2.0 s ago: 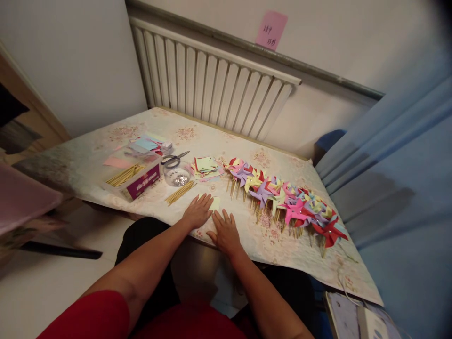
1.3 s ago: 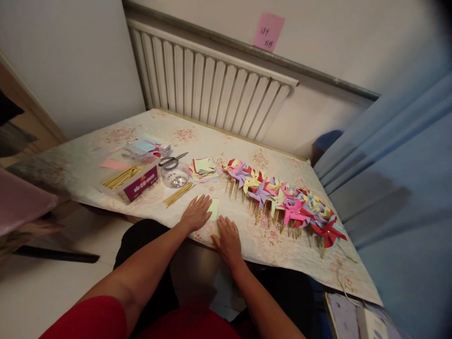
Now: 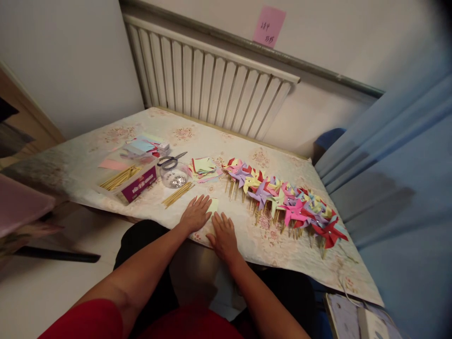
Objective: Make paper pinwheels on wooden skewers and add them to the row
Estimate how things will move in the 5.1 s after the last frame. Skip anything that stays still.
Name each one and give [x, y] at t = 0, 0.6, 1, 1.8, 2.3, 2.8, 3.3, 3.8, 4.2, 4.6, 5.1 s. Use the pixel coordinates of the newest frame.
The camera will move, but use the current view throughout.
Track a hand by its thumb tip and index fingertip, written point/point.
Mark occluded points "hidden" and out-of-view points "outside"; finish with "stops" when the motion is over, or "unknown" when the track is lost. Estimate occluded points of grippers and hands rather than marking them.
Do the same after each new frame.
left hand: [210, 212]/[212, 201] [210, 212]/[212, 201] [210, 212]/[213, 202] [210, 213]/[212, 201] [209, 213]/[212, 201] [208, 213]/[207, 198] [209, 213]/[205, 198] [198, 213]/[200, 201] unknown
right hand: [208, 234]/[211, 217] [211, 234]/[212, 221] [209, 219]/[210, 208] [212, 213]/[215, 202] [207, 214]/[210, 201] [207, 213]/[212, 201] [208, 212]/[216, 200] [210, 222]/[213, 207] [207, 229]/[209, 213] [214, 232]/[217, 219] [225, 229]/[221, 219]

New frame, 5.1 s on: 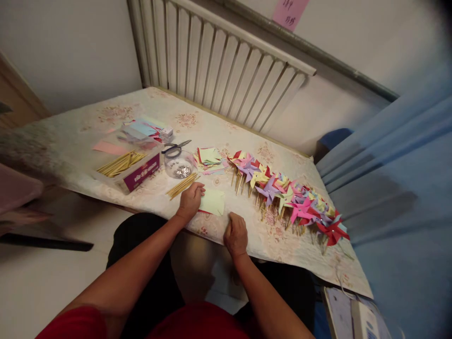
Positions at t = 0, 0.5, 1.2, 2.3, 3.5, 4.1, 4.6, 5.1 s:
pale green slit paper square: [213, 202] [213, 202] [213, 202] [213, 202] [212, 200] [219, 199] [233, 187] [222, 187]
left hand: [199, 189]/[204, 187] [207, 180]/[211, 178] [208, 182]/[212, 181] [208, 182]/[212, 182] [205, 179]/[208, 179] [208, 190]/[209, 194] [209, 201]/[210, 204] [212, 184]/[217, 183]
right hand: [232, 224]/[227, 213] [230, 223]/[226, 214] [230, 215]/[228, 208] [207, 212]/[205, 202] [217, 202]/[214, 202] [223, 200]/[224, 205] [237, 189]/[236, 192] [227, 187]/[228, 185]

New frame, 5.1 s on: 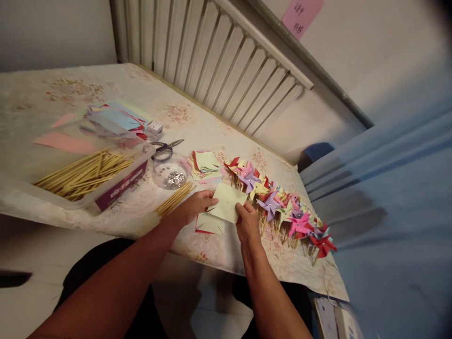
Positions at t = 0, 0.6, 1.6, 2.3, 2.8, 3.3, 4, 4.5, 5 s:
pale green slit paper square: [227, 202] [225, 203] [230, 204] [233, 205] [233, 205] [236, 198] [218, 200] [221, 204] [221, 206]
left hand: [221, 202]/[224, 199] [223, 203]/[223, 198] [221, 211]/[223, 205] [222, 209]/[219, 207] [223, 197]/[219, 209] [219, 197]/[216, 206] [222, 201]/[226, 194] [223, 205]/[229, 199] [224, 206]/[226, 198]
right hand: [236, 204]/[235, 201] [225, 205]/[226, 201] [229, 203]/[231, 199] [231, 204]/[234, 199] [233, 204]/[236, 197] [238, 200]/[239, 200] [217, 220]/[220, 203] [236, 210]/[234, 207] [228, 211]/[228, 213]

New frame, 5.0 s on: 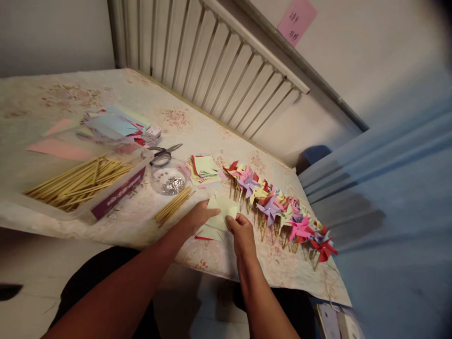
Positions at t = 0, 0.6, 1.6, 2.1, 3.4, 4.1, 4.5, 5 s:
pale green slit paper square: [221, 212] [220, 212] [228, 260] [224, 258] [223, 256] [235, 253] [252, 260] [254, 264]
left hand: [224, 212]/[226, 203] [221, 213]/[223, 204] [233, 262]/[231, 246] [230, 258]/[224, 244] [229, 258]/[222, 241] [241, 257]/[234, 242] [261, 266]/[250, 246] [261, 272]/[255, 253]
right hand: [228, 217]/[228, 219] [248, 241]/[244, 243] [252, 259]/[246, 261] [260, 271]/[255, 274] [259, 271]/[254, 271] [259, 271]/[253, 270] [261, 273]/[255, 271] [275, 269]/[263, 265]

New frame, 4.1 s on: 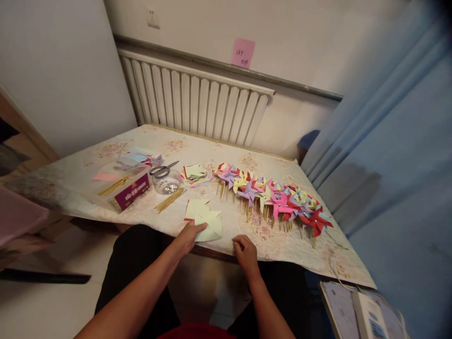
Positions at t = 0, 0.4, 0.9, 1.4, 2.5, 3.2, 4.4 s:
pale green slit paper square: [208, 225] [216, 225] [222, 230] [228, 238] [227, 237] [234, 238] [236, 240]
left hand: [210, 225]/[211, 219] [218, 225]/[219, 218] [221, 231]/[222, 222] [227, 239]/[229, 232] [222, 238]/[226, 232] [226, 252]/[235, 246] [212, 237]/[214, 229]
right hand: [238, 243]/[233, 243] [238, 243]/[233, 243] [242, 234]/[236, 235] [232, 239]/[230, 233] [238, 239]/[236, 234] [241, 236]/[238, 234] [246, 239]/[245, 234]

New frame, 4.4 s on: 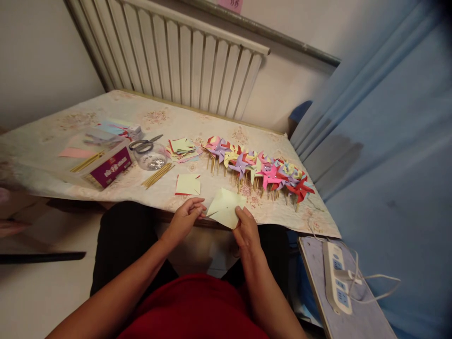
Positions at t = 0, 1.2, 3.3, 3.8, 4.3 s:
pale green slit paper square: [227, 208] [221, 214] [219, 216] stops
left hand: [203, 207]/[204, 200] [212, 216]/[211, 222] [215, 213]/[215, 215] stops
right hand: [236, 206]/[235, 203] [222, 214]/[222, 209] [220, 219]/[218, 217] stops

